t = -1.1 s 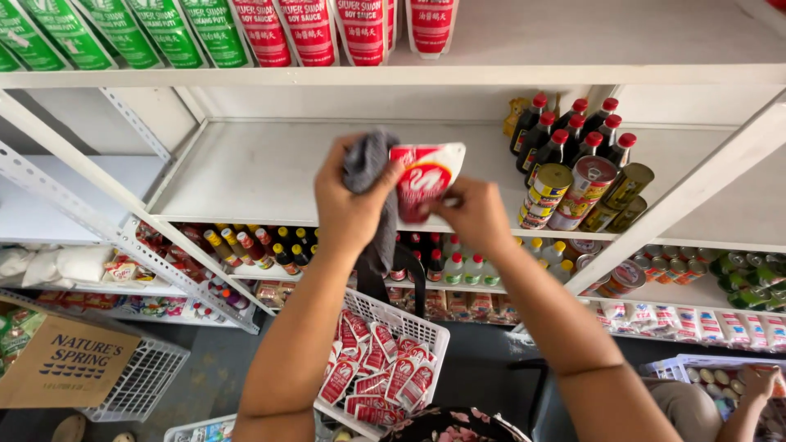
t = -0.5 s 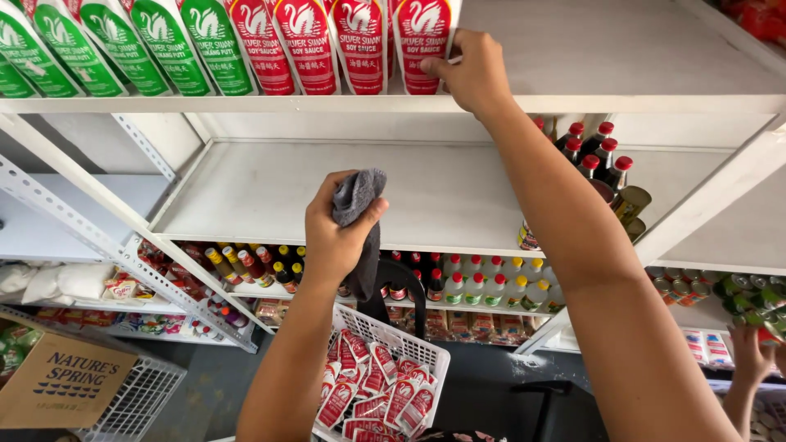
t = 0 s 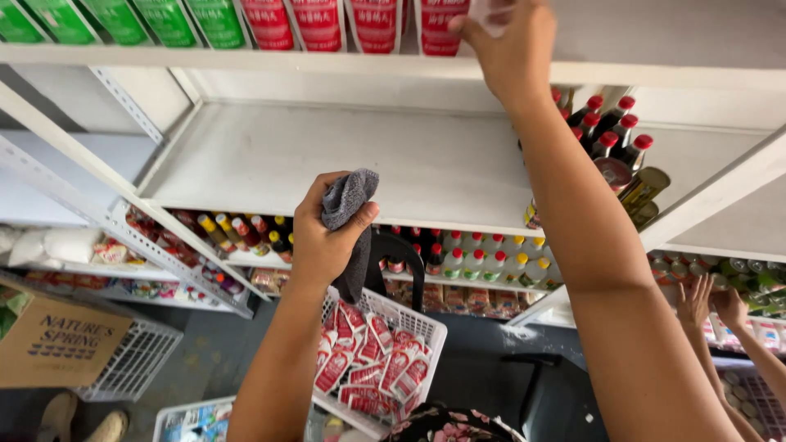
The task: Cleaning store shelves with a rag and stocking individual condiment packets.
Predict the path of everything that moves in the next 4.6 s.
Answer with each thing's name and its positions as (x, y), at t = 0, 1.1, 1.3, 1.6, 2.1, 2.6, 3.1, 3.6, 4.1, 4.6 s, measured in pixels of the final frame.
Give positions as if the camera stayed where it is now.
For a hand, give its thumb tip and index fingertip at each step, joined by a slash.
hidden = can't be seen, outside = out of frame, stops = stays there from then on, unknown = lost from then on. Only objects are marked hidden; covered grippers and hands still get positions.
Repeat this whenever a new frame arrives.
gray rag: (350, 215) (360, 351) (368, 344) (364, 346) (353, 337) (367, 282) (371, 299) (417, 333) (389, 313) (372, 320)
red soy sauce pouch: (442, 25) hidden hidden hidden hidden hidden hidden hidden hidden (424, 38)
red soy sauce pouch: hidden (381, 347) (384, 345) (381, 347) (385, 310) (385, 318) (402, 321) (440, 294) (422, 280) (417, 285)
left hand: (375, 204)/(357, 181) (371, 338)/(363, 332) (377, 331)/(368, 328) (371, 334)/(368, 332) (365, 338)/(359, 311) (377, 289)/(354, 258) (345, 281)/(383, 273) (439, 359)/(426, 312) (402, 310)/(397, 277) (389, 294)/(389, 277)
right hand: (455, 24)/outside (375, 347)/(376, 346) (381, 350)/(382, 349) (382, 350)/(383, 346) (382, 323)/(382, 312) (398, 320)/(367, 292) (424, 293)/(393, 279) (429, 271)/(412, 264) (428, 264)/(427, 257) (417, 312)/(415, 290)

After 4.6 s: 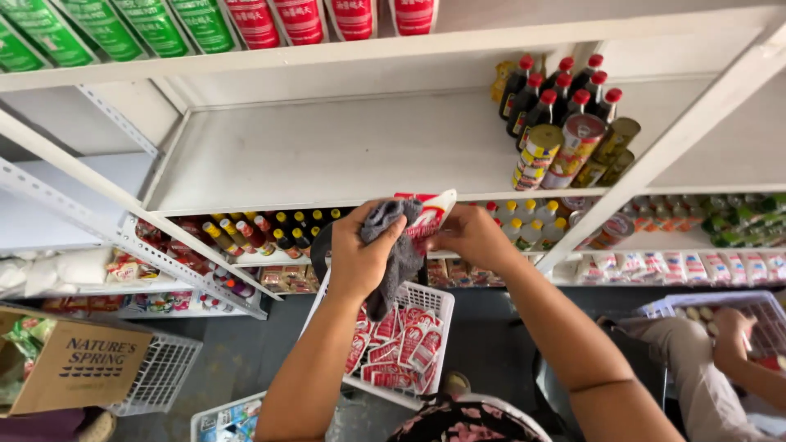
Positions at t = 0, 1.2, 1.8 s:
gray rag: (392, 243) outside outside
red soy sauce pouch: (425, 217) outside outside
left hand: (404, 217)/(401, 205) outside outside
right hand: (428, 241)/(424, 223) outside outside

